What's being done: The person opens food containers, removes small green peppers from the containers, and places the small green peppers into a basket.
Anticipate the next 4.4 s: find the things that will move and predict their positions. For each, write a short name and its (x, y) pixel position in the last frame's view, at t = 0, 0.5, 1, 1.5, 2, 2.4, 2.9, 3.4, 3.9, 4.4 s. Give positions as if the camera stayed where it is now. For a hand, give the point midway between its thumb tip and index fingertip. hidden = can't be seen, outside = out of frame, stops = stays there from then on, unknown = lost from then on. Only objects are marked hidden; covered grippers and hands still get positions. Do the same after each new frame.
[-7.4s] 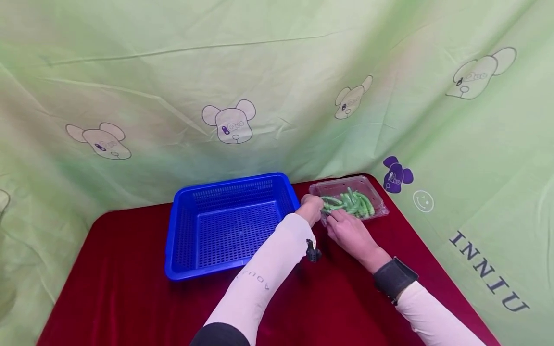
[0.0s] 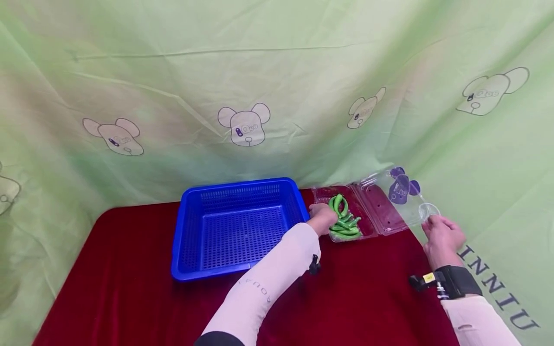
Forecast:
small green pepper: hidden hidden hidden hidden hidden hidden (335, 206) (274, 182) (222, 201) (216, 215)
right hand: (439, 219) (429, 237) (421, 243) (375, 206) (338, 215) (338, 221) (340, 206) (288, 183) (241, 202) (232, 214)

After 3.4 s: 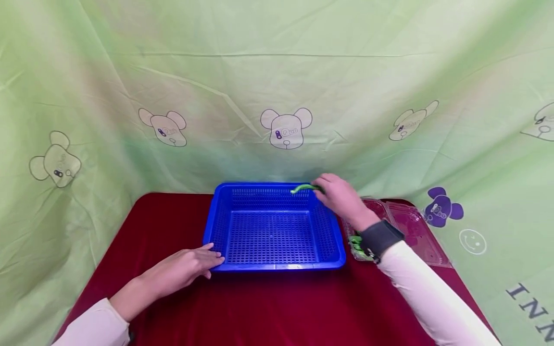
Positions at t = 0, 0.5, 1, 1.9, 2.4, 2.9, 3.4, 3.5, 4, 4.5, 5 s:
small green pepper: (306, 187) (253, 199) (245, 212) (250, 211) stops
small green pepper: hidden hidden hidden hidden hidden hidden hidden (366, 242) (362, 240) (339, 198) (284, 190)
right hand: (319, 189) (270, 202) (260, 213) (275, 199) (355, 211) (377, 242) (373, 250) (373, 250) (373, 244) (350, 206) (296, 192)

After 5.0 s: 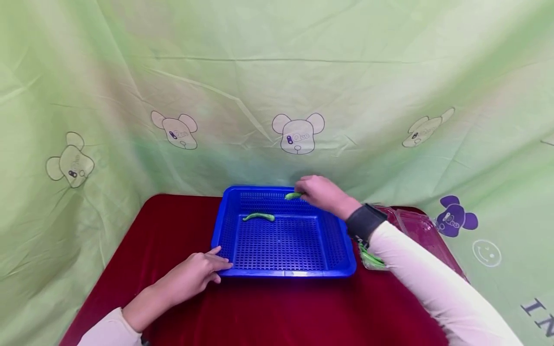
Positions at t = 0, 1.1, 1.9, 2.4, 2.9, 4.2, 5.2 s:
small green pepper: (295, 196) (255, 221) (262, 221) stops
small green pepper: (369, 231) (369, 231) (369, 231) (369, 231) (367, 233) (287, 195) (256, 226)
right hand: (306, 197) (264, 219) (327, 190) (378, 223) (373, 230) (299, 195) (265, 223)

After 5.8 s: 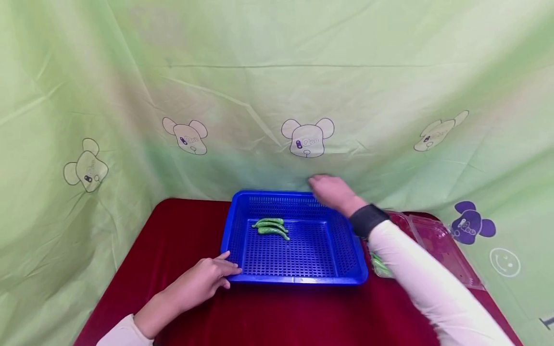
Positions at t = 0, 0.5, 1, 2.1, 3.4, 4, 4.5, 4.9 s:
small green pepper: (385, 235) (385, 235) (387, 239) (363, 197) (264, 236) (270, 236) stops
right hand: (318, 190) (393, 219) (391, 235) (372, 201) (276, 238) (278, 233) (372, 203) (407, 232)

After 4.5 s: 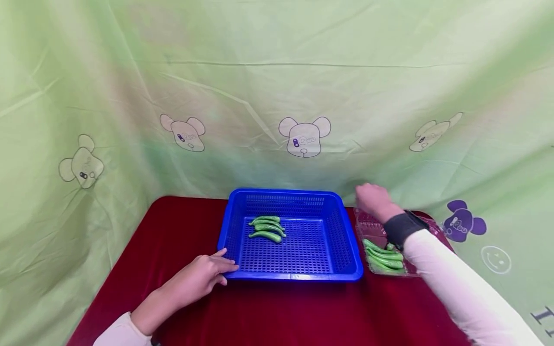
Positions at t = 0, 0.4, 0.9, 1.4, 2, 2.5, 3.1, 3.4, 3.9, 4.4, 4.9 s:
small green pepper: (392, 239) (392, 239) (386, 225) (381, 212) (308, 201) (255, 234) (257, 237) (265, 236) stops
right hand: (367, 202) (401, 231) (399, 230) (399, 221) (323, 203) (268, 232) (268, 236) (271, 230) (356, 191) (399, 241) (392, 247)

